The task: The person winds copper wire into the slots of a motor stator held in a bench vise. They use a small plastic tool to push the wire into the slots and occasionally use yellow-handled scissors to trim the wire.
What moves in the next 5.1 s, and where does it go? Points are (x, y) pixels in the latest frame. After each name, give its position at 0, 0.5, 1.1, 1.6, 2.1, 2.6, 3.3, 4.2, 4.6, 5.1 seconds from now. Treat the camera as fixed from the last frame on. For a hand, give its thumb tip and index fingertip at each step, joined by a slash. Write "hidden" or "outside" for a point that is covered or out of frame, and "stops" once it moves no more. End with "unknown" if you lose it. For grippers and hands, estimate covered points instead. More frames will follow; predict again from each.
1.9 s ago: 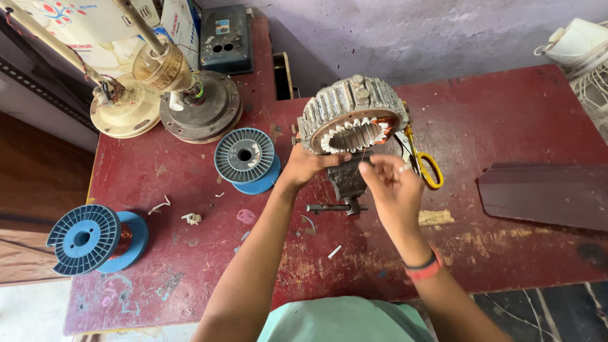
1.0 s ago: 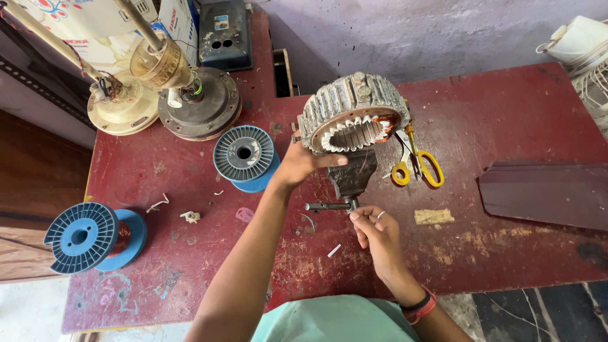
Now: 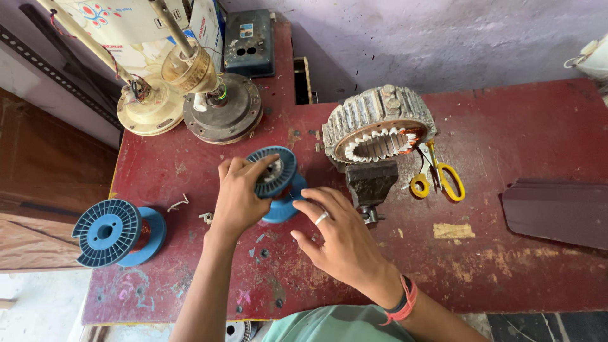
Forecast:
blue wire spool with worn grey-white top: (275, 182) (266, 217) (227, 172) (198, 188) (232, 178) (250, 185) stops
thin copper wire strand: (372, 186) (370, 176) hidden hidden hidden hidden hidden (394, 185) (388, 173) (391, 169)
left hand: (274, 194)/(273, 156) (241, 186)/(251, 161) (221, 170)/(204, 144) (211, 182)/(196, 160) (243, 190)/(212, 159) (283, 203)/(264, 162) (367, 169)/(364, 138) (363, 175)/(367, 144) stops
right hand: (296, 233)/(300, 205) (353, 221)/(351, 225) (399, 261)/(402, 258) (422, 250)/(421, 246) (412, 263)/(413, 253) (394, 184)/(404, 170) (389, 166)/(395, 159) (395, 212)/(397, 212) (371, 257)/(370, 255) (387, 178)/(391, 180)

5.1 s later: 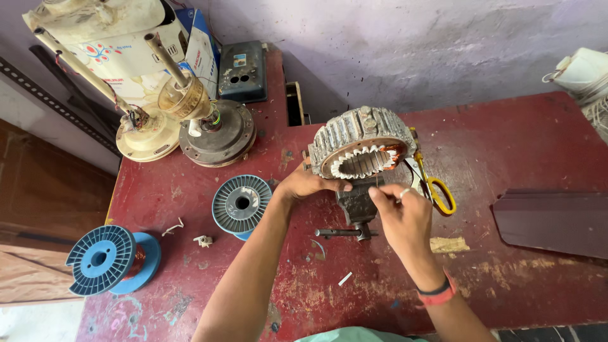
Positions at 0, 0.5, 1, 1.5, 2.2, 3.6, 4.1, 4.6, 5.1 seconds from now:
thin copper wire strand: (376, 182) (380, 188) (375, 188) (375, 235) (372, 212) (373, 182) (375, 182) (374, 172) (376, 172)
left hand: (346, 190)/(349, 162) (347, 189)/(350, 160) (311, 193)/(295, 156) (375, 222)/(386, 196) (366, 217)/(383, 194) (291, 166)/(303, 154) (314, 124)/(338, 132) (319, 129)/(339, 130) (318, 131)/(338, 133)
right hand: (373, 191)/(377, 193) (380, 295)/(386, 286) (369, 203)/(374, 199) (374, 251)/(378, 250) (372, 218)/(380, 210) (365, 187)/(373, 204) (368, 190)/(374, 203) (374, 178)/(375, 177) (374, 178)/(373, 178)

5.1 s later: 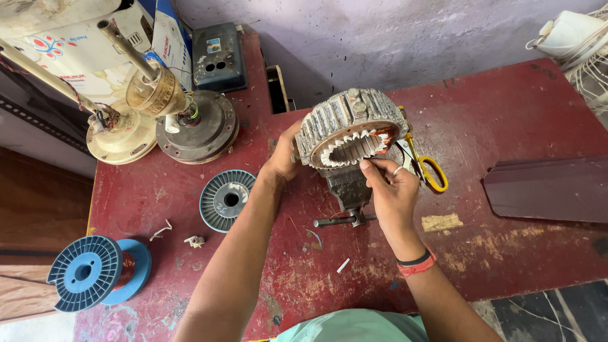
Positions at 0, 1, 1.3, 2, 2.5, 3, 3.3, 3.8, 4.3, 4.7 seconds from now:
thin copper wire strand: (366, 158) (361, 203) (370, 228) (379, 200) (367, 184) (357, 157) (353, 149) (356, 142) (353, 161) (349, 165)
left hand: (304, 120)/(325, 120) (330, 179)/(311, 166) (362, 212)/(377, 191) (370, 206)/(370, 196) (360, 185)/(352, 175) (267, 127)/(295, 126) (305, 91)/(341, 117) (332, 101)/(349, 113) (328, 105)/(345, 113) (327, 106)/(346, 115)
right hand: (365, 165)/(364, 165) (369, 209)/(370, 209) (367, 238)/(371, 235) (389, 208)/(392, 204) (372, 199)/(373, 189) (367, 165)/(362, 156) (369, 165)/(357, 149) (370, 162)/(362, 142) (349, 177)/(356, 164) (348, 174)/(351, 166)

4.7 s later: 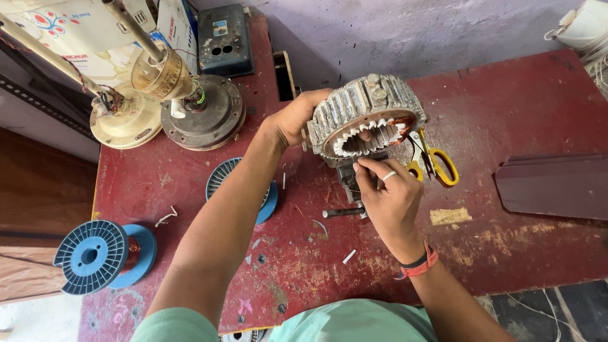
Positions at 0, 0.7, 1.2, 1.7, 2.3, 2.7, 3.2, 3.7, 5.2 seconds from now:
thin copper wire strand: (359, 157) (362, 155) (363, 157) (372, 158) (378, 149) (383, 153) (386, 154) (384, 158) (383, 163)
left hand: (339, 95)/(358, 105) (331, 99)/(344, 108) (329, 99)/(349, 98) (332, 98)/(352, 99) (331, 97)/(347, 98) (330, 108)/(342, 102) (330, 113)/(344, 111) (321, 172)/(314, 118) (364, 162)/(356, 136)
right hand: (358, 166)/(362, 158) (361, 161)/(366, 159) (361, 164)/(367, 157) (374, 166)/(377, 164) (381, 156)/(382, 161) (385, 158)/(387, 163) (388, 161)/(386, 169) (384, 164)/(386, 173) (387, 169)/(388, 168)

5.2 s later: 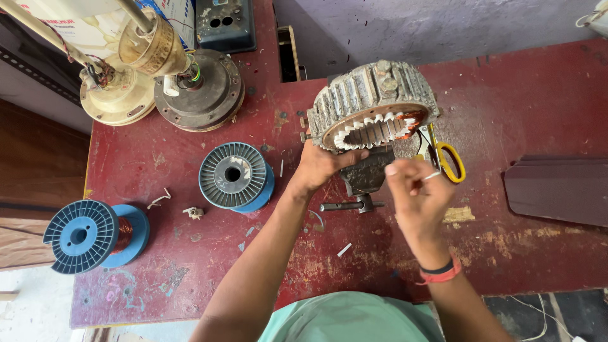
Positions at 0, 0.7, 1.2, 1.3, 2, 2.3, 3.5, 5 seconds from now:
left hand: (367, 158)/(361, 129) (369, 160)/(362, 130) (366, 160)/(363, 136) (366, 158)/(362, 132) (361, 156)/(352, 121) (356, 160)/(349, 121) (359, 160)/(351, 128) (324, 173)/(311, 149)
right hand: (392, 168)/(393, 167) (392, 152)/(388, 107) (386, 149)/(386, 108) (385, 150)/(387, 107) (386, 155)/(374, 126) (393, 162)/(395, 123) (392, 225)/(392, 217) (380, 166)/(381, 165)

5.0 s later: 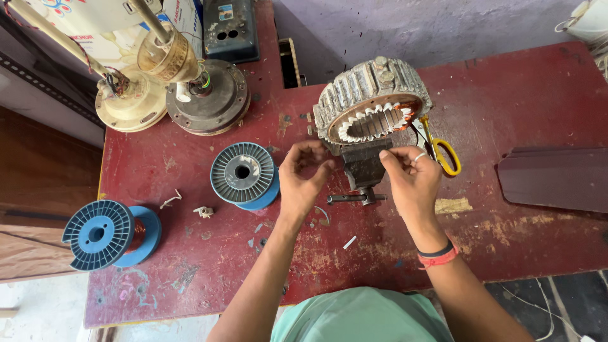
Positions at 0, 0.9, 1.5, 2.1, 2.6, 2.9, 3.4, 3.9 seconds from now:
thin copper wire strand: (385, 146) (384, 152) (384, 155) (381, 157) (383, 175) (377, 168) (380, 141) (382, 138)
left hand: (334, 163)/(321, 142) (350, 149)/(342, 115) (326, 162)/(325, 147) (372, 173)/(380, 140) (376, 174)/(389, 148) (342, 174)/(345, 160) (314, 82)/(344, 89) (325, 82)/(347, 95)
right hand: (385, 155)/(386, 155) (373, 140)/(397, 113) (378, 162)/(390, 152) (385, 163)/(388, 161) (386, 184)/(388, 179) (378, 175)/(391, 172) (381, 147)/(388, 145) (383, 145)/(390, 146)

